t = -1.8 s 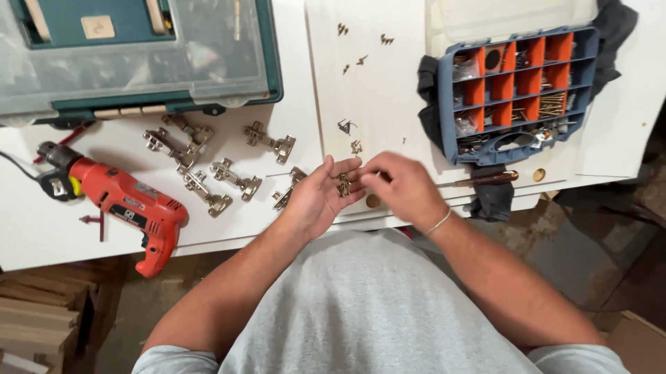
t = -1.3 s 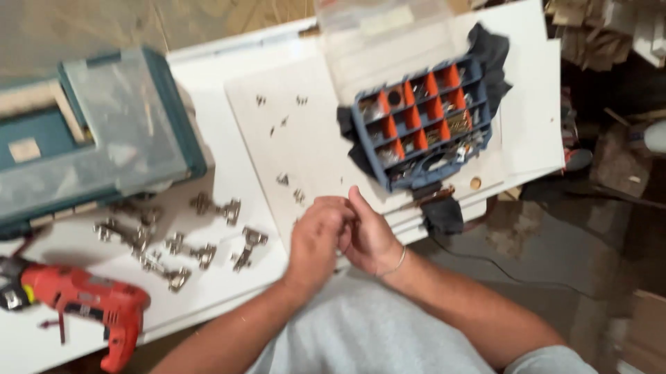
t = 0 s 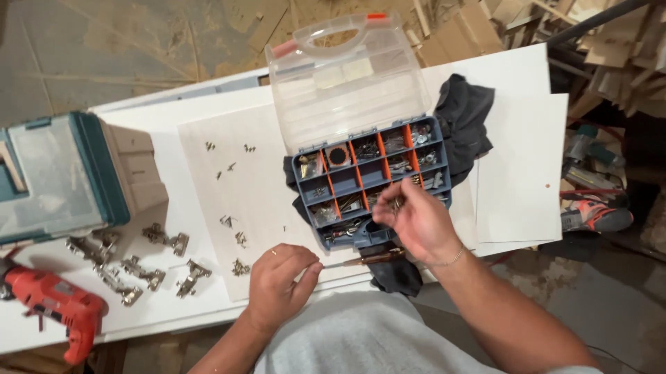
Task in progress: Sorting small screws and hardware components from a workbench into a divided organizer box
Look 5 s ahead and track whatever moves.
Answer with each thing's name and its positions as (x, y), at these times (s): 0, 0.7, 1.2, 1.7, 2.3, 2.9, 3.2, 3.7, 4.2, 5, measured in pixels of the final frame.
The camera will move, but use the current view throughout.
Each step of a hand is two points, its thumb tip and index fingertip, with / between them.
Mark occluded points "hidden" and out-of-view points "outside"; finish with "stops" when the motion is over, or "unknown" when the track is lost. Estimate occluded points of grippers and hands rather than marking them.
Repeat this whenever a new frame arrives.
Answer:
left hand: (318, 261)/(316, 264) (258, 272)/(260, 279) (220, 317)/(224, 323) (197, 313)/(205, 314) (203, 298)/(208, 289) (218, 306)/(237, 311) (219, 302)/(231, 313) (212, 293)/(220, 298) (212, 292)/(219, 289) (235, 293)/(225, 285)
right hand: (406, 181)/(386, 196) (376, 153)/(342, 166) (360, 177)/(334, 148) (311, 267)/(308, 259) (303, 281)/(299, 257) (231, 289)/(236, 260) (222, 278)/(226, 263) (232, 270)/(228, 264) (232, 264)/(232, 261) (361, 188)/(364, 182)

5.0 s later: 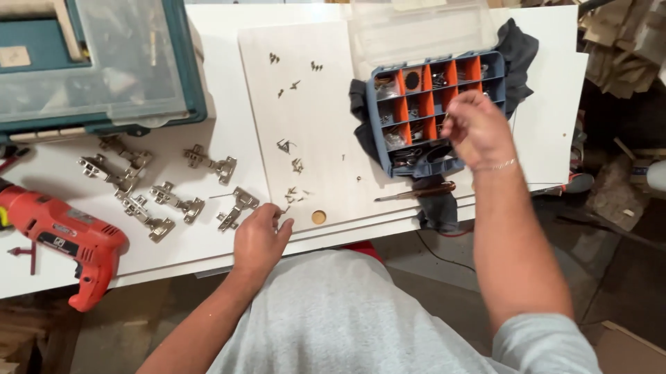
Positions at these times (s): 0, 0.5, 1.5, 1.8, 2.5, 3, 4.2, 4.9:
large bunch of brass screws: (293, 194) (293, 194) (283, 200) (279, 201) (288, 202) stops
left hand: (290, 224)/(278, 216) (279, 224)/(268, 219) (275, 212)/(277, 208) (276, 210)/(279, 204) (295, 219)/(279, 194) (294, 215)/(278, 199) (279, 213)/(278, 203) (295, 216)/(285, 192)
right hand: (450, 107)/(454, 101) (456, 90)/(451, 93) (280, 208)/(276, 201) (289, 203)/(285, 197) (330, 186)/(330, 178) (452, 103)/(446, 97) (291, 201)/(288, 199) (400, 136)/(404, 135)

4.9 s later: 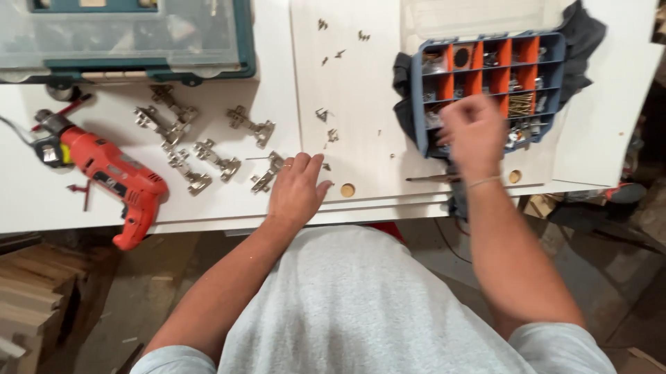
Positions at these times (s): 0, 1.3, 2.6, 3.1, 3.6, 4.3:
left hand: (327, 185)/(321, 159) (311, 171)/(306, 170) (356, 183)/(352, 177) (388, 165)/(387, 161) (333, 190)/(329, 187) (380, 135)/(383, 136)
right hand: (446, 111)/(450, 110) (348, 174)/(344, 172) (373, 173)/(364, 173) (571, 74)/(519, 90) (562, 62)/(506, 59) (392, 165)/(386, 162)

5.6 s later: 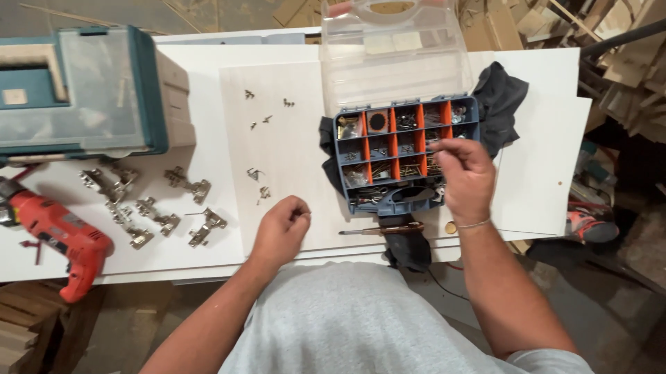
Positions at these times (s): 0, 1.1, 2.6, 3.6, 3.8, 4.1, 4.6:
left hand: (308, 218)/(309, 215) (335, 208)/(339, 210) (220, 220)/(221, 216) (243, 204)/(251, 199) (231, 201)/(240, 197) (231, 209)/(233, 200) (243, 194)/(246, 184)
right hand: (439, 151)/(443, 143) (341, 208)/(336, 202) (253, 204)/(256, 187) (257, 199)/(257, 196) (257, 199)/(258, 192) (275, 204)/(275, 203) (375, 145)/(373, 140)

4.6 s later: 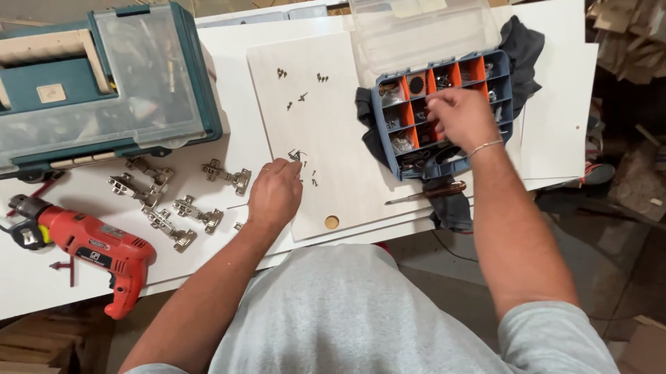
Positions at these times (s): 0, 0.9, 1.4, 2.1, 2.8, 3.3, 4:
left hand: (295, 176)/(296, 167) (302, 175)/(299, 178) (298, 192)/(300, 184) (317, 184)/(312, 178) (293, 189)/(291, 183) (306, 188)/(301, 179) (308, 177)/(306, 181)
right hand: (434, 104)/(428, 101) (314, 175)/(312, 168) (310, 175)/(312, 174) (432, 114)/(431, 115) (311, 178)/(314, 170) (321, 169)/(323, 166) (323, 181)/(326, 176)

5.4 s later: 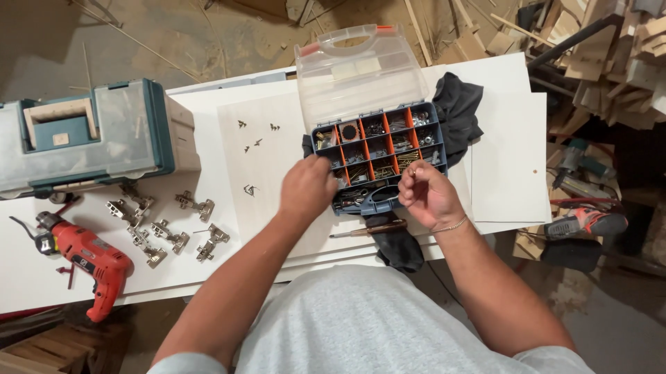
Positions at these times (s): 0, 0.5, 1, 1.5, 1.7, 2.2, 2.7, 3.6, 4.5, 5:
bunch of dark screws and nails: (250, 190) (250, 190) (250, 190) (250, 190) (250, 190) (243, 192) (240, 198) hidden (285, 149) (302, 159)
left hand: (331, 178)/(328, 177) (348, 155)/(347, 152) (273, 206)/(272, 204) (220, 204)/(218, 198) (213, 198)/(216, 191) (219, 193)/(230, 187) (219, 199)/(228, 192) (223, 189)/(232, 188) (277, 122)/(295, 134) (293, 130)/(313, 141)
right hand: (414, 168)/(412, 173) (410, 170)/(409, 170) (383, 149)/(385, 148) (287, 226)/(288, 207) (254, 201)/(261, 190) (239, 197)/(244, 190) (233, 197)/(244, 192) (210, 192)/(219, 197) (347, 215)/(344, 216) (329, 147)/(339, 140)

